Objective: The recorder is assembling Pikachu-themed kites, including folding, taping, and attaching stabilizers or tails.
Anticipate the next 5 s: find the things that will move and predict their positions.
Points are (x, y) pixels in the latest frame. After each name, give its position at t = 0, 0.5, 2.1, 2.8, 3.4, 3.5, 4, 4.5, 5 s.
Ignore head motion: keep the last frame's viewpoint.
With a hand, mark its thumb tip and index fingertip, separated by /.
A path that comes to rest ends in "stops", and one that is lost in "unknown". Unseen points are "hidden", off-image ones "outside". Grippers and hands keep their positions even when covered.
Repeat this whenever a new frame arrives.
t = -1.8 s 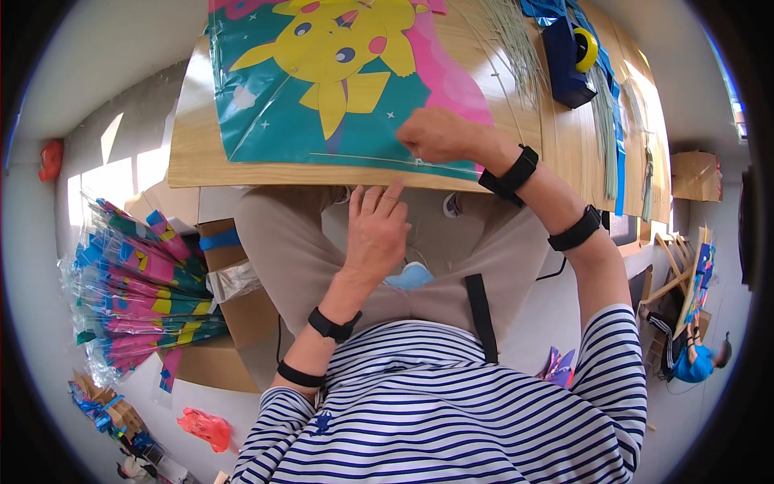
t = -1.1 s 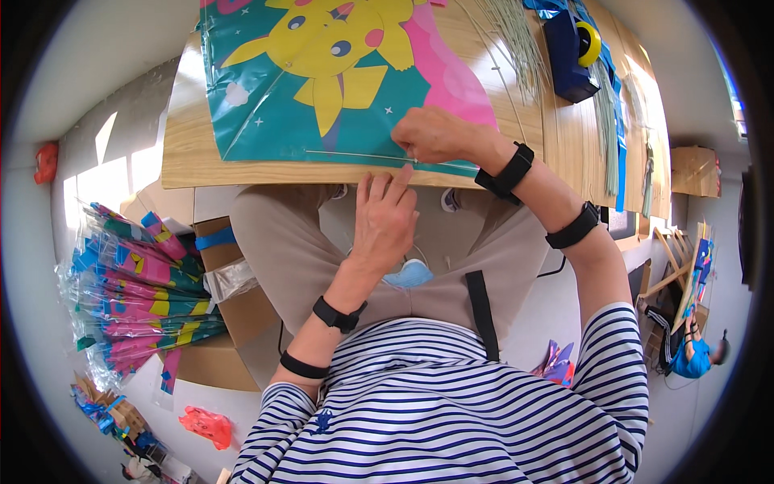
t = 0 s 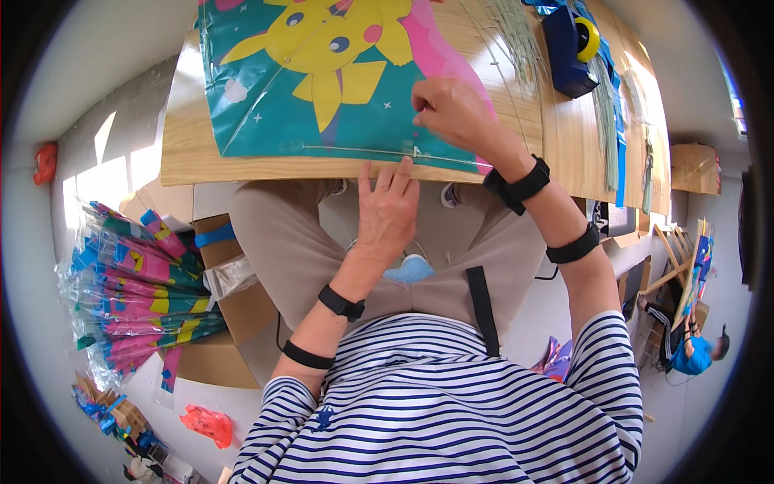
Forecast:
Pikachu kite sheet: (329, 51) (329, 51) (332, 55) (323, 64) (326, 103) (323, 101) (351, 87) (370, 79) (376, 74)
left hand: (411, 205)/(410, 188) (410, 205)/(409, 188) (284, 201)/(258, 163) (167, 188)/(153, 163) (150, 55)/(146, 47) (148, 56)/(148, 49) (179, 197)/(179, 192) (226, 234)/(227, 230) (254, 241)/(255, 238)
right hand: (425, 117)/(428, 110) (411, 146)/(412, 144) (463, 179)/(452, 166) (593, 125)/(591, 120) (538, 78)/(538, 74) (532, 76)/(534, 71) (524, 72)/(528, 61) (535, 103)/(538, 101) (523, 113)/(525, 113)

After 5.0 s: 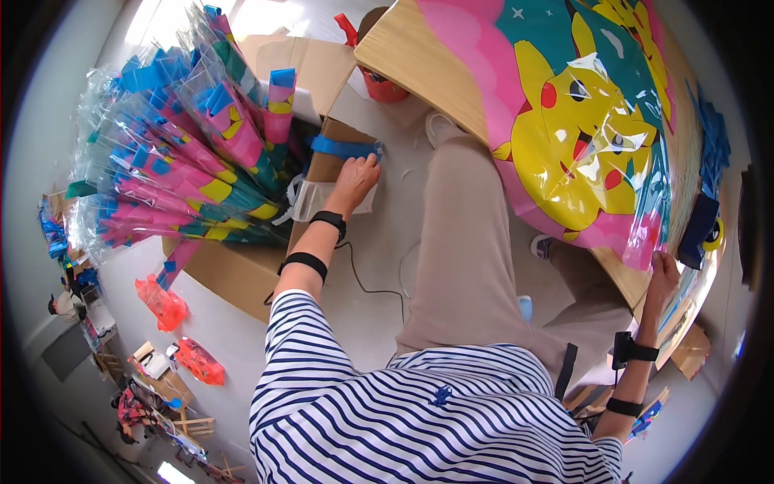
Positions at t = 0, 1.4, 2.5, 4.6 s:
bunch of blue ribbons: (346, 149) (306, 165) (331, 211) (329, 201)
left hand: (368, 175)/(373, 174) (306, 161)/(302, 152) (409, 223)/(402, 218) (353, 189)/(340, 177)
right hand: (659, 255)/(658, 254) (649, 264)/(647, 265) (425, 206)/(425, 217) (367, 205)/(376, 207)

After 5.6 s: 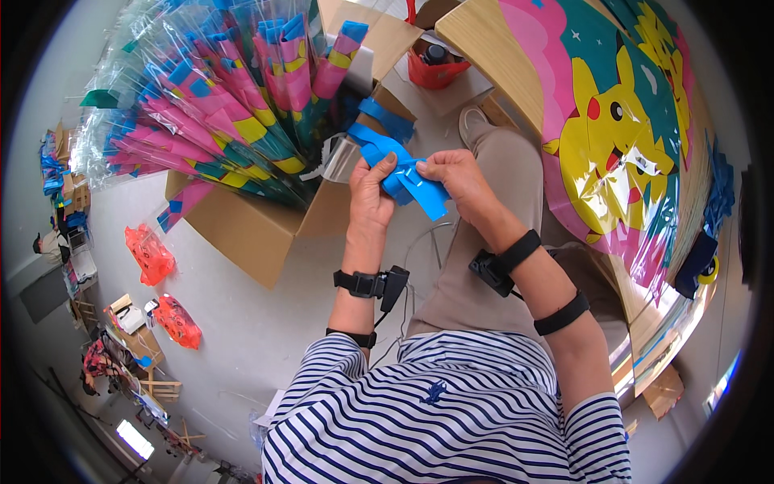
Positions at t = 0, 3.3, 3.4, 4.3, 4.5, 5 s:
blue tail ribbon: (423, 191) hidden (605, 162) (612, 321) (614, 299) (596, 288)
blue tail ribbon: hidden hidden hidden (678, 406) (704, 356) (694, 150)
left hand: (392, 154)/(386, 145) (385, 148)/(377, 150) (389, 156)/(376, 157) (620, 291)/(619, 285) (657, 173)/(654, 170) (680, 43)/(675, 25)

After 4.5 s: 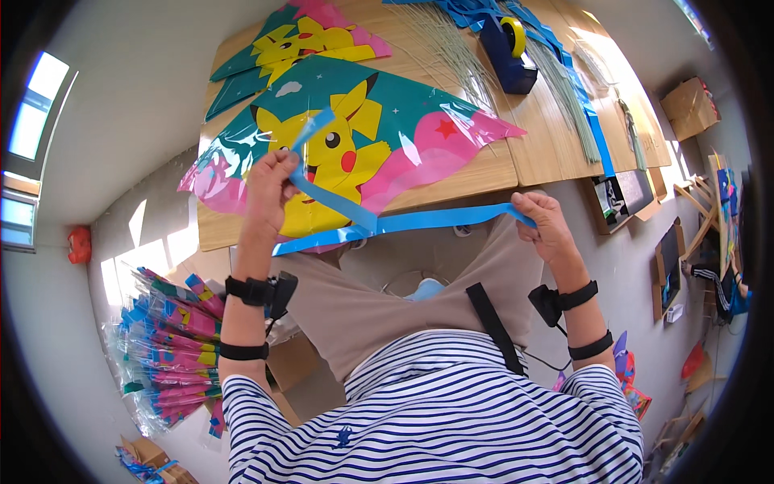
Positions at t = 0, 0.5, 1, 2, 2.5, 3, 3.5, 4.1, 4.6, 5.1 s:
Pikachu kite sheet: (312, 151) (312, 151) (312, 144) (287, 143) stops
blue tail ribbon: (429, 219) (487, 200) (451, 180) (465, 182) (456, 212) (464, 203) (479, 196) (479, 212) (336, 177) (427, 189)
blue tail ribbon: (317, 194) (298, 91) (307, 106) stops
left hand: (294, 157)/(293, 159) (246, 56)/(238, 50) (341, 180)/(320, 152) (327, 174)/(320, 147) (430, 214)/(441, 203) (459, 230)/(465, 218) (451, 268)/(451, 258) (463, 182)/(472, 158) (168, 117)/(179, 105) (385, 156)/(371, 151)
right hand: (517, 195)/(519, 209) (596, 249)/(595, 264) (513, 177)/(520, 176) (498, 189)/(490, 186) (469, 194)/(456, 201) (461, 201)/(454, 191) (503, 153)/(496, 156) (492, 219)/(461, 228) (448, 271)/(448, 233) (447, 255)/(454, 216)

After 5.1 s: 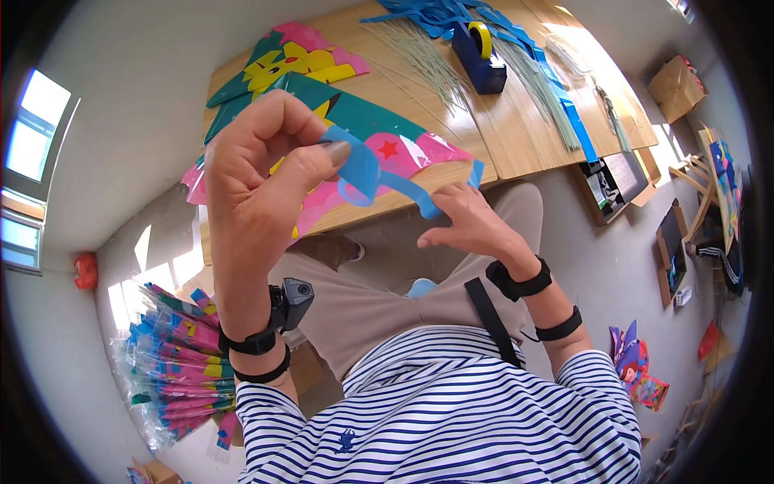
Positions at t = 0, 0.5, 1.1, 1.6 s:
blue tail ribbon: (393, 183) (440, 222) (447, 196) (397, 180)
left hand: (330, 145)/(320, 143) (415, 158)/(406, 153) (417, 157)/(410, 152) (221, 132)/(209, 129)
right hand: (428, 249)/(433, 213) (475, 232)/(454, 173) (468, 195)/(469, 181) (543, 195)/(545, 194)

